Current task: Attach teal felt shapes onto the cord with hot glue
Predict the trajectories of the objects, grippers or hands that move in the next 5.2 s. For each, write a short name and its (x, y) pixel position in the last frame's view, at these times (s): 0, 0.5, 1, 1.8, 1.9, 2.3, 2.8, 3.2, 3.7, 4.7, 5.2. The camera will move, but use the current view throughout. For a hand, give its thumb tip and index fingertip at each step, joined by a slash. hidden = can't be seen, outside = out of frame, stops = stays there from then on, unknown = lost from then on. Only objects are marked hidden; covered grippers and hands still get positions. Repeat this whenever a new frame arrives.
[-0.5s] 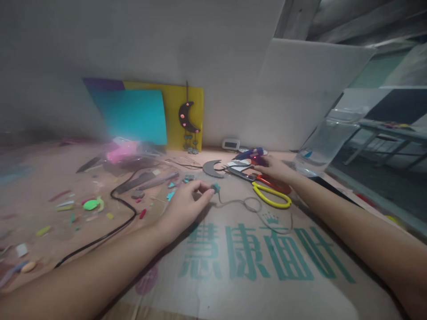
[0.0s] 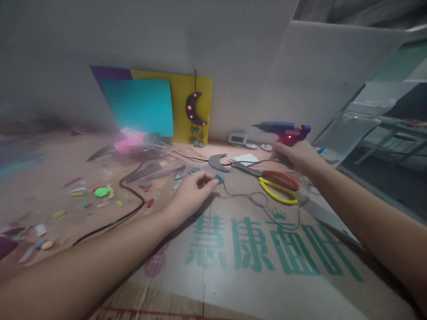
blue hot glue gun: (286, 131) (255, 184) (268, 170) (262, 181) (262, 185) stops
twine cord: (255, 196) (226, 190) (233, 190) (227, 185) (226, 184) hidden hidden hidden hidden hidden hidden
right hand: (269, 143)/(270, 153) (254, 196)/(248, 208) (266, 184)/(247, 189) (249, 192)/(250, 191) (248, 196)/(251, 195) (247, 198)/(251, 200) (248, 192)/(252, 193) stops

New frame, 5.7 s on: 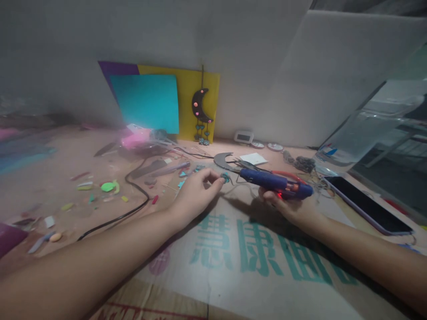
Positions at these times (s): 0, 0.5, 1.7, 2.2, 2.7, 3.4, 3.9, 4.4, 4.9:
blue hot glue gun: (275, 182) (281, 131) (260, 139) (259, 135) (262, 143) (260, 142) (261, 147) stops
twine cord: (235, 185) (256, 192) (257, 191) (258, 192) (257, 192) (256, 191) (257, 191) (252, 196) (234, 181)
right hand: (261, 190)/(264, 196) (276, 137)/(274, 145) (257, 149)/(257, 148) (255, 144)/(255, 143) (261, 151)/(261, 152) (259, 150)/(259, 149) (262, 155)/(264, 153) (250, 162)/(248, 159) (235, 181)/(235, 179)

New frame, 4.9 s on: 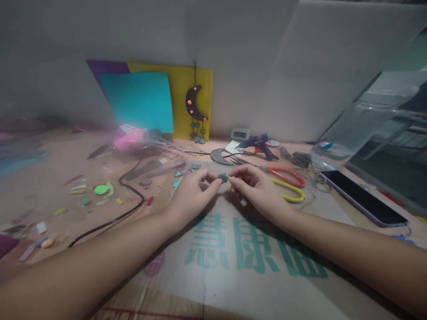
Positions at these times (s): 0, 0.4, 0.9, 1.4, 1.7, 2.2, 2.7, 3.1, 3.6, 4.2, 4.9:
teal felt star: (223, 178) (223, 178) (223, 177) (223, 178) (224, 177) (227, 180) (224, 178) (232, 192) stops
twine cord: (230, 179) (230, 182) (229, 181) (227, 182) (230, 186) (229, 186) (249, 187) (255, 191) (256, 195) (265, 207) (260, 208)
left hand: (220, 180)/(219, 186) (219, 180)/(218, 185) (220, 180)/(219, 185) (220, 181)/(220, 186) (220, 180)/(220, 186) (224, 183)/(223, 187) (221, 180)/(220, 185) (226, 193)/(225, 197) (228, 197)/(228, 199) (227, 196)/(228, 196) (228, 196)/(230, 195)
right hand: (231, 179)/(231, 177) (229, 186)/(229, 179) (228, 186)/(227, 179) (229, 186)/(224, 181) (234, 182)/(238, 178) (231, 182)/(229, 183) (254, 150)/(252, 153) (273, 142)/(268, 143) (207, 152)/(202, 153) (176, 167)/(172, 166) (149, 145)/(148, 143)

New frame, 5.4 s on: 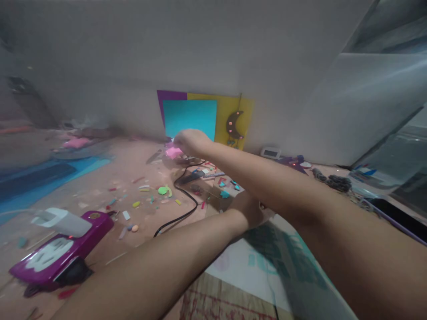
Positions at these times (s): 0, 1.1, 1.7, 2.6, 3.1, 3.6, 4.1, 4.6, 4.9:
teal felt star: hidden (271, 195) (272, 196) (271, 194) (272, 196) (272, 195) (270, 194) (278, 196) (282, 203)
twine cord: hidden (292, 204) (291, 203) (291, 203) (292, 203) (291, 202) (293, 203) (279, 206) hidden
thin metal-tipped craft tool: (175, 140) (301, 192) (292, 192) (291, 192) (289, 194) (294, 192) (296, 186) (288, 190) (284, 193)
left hand: (277, 204)/(272, 206) (269, 197)/(267, 202) (269, 196)/(266, 202) (269, 196)/(265, 202) (270, 197)/(266, 202) (270, 196)/(266, 202) (270, 196)/(266, 201) (276, 198)/(272, 204) (278, 204)/(272, 209)
right hand: (178, 146)/(177, 148) (307, 198)/(295, 189) (307, 197)/(291, 189) (307, 197)/(292, 188) (307, 198)/(290, 190) (309, 198)/(295, 188) (305, 190)/(292, 178) (290, 199)/(280, 198) (287, 204)/(281, 208)

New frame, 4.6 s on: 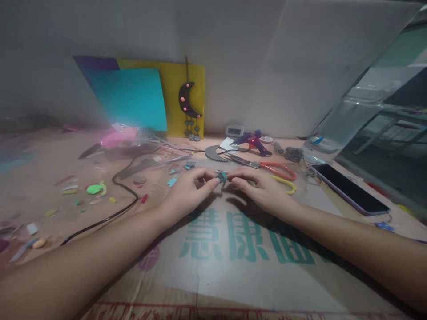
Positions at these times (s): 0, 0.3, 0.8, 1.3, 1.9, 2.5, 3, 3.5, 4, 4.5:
teal felt star: (222, 176) (227, 183) (226, 185) (225, 186) (225, 189) (226, 185) (227, 185) (227, 187) (226, 184) (224, 183)
left hand: (219, 179)/(217, 185) (222, 185)/(218, 191) (222, 183)/(221, 188) (220, 184)/(219, 192) (221, 185)/(219, 192) (224, 188)/(222, 189) (223, 190)/(220, 190) (224, 192)/(221, 194) (221, 185)/(220, 189) (220, 184)/(219, 190)
right hand: (233, 178)/(226, 178) (231, 184)/(227, 188) (231, 185)/(230, 191) (230, 187)/(230, 191) (229, 189)/(229, 193) (231, 186)/(232, 190) (229, 188)/(227, 188) (229, 189)/(229, 191) (237, 178)/(229, 180) (237, 181)/(235, 184)

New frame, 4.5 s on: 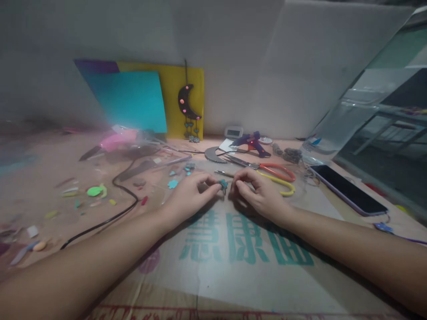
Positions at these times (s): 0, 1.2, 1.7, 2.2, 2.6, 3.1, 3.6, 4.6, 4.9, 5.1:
blue hot glue gun: (250, 141) (250, 141) (250, 141) (249, 140) (267, 128) (258, 173) (253, 182) stops
teal felt star: (223, 185) (219, 178) stops
twine cord: (224, 195) (234, 183) (244, 186) (242, 186) (244, 186) (232, 184) (221, 188) stops
left hand: (219, 185)/(219, 192) (217, 180)/(217, 185) (215, 179)/(216, 182) (216, 180)/(217, 184) stops
right hand: (236, 182)/(234, 186) (245, 174)/(241, 170) (261, 156)/(259, 146) (250, 151)/(253, 148) (258, 140)/(262, 145) (249, 178)/(251, 177) (246, 189)/(253, 189) stops

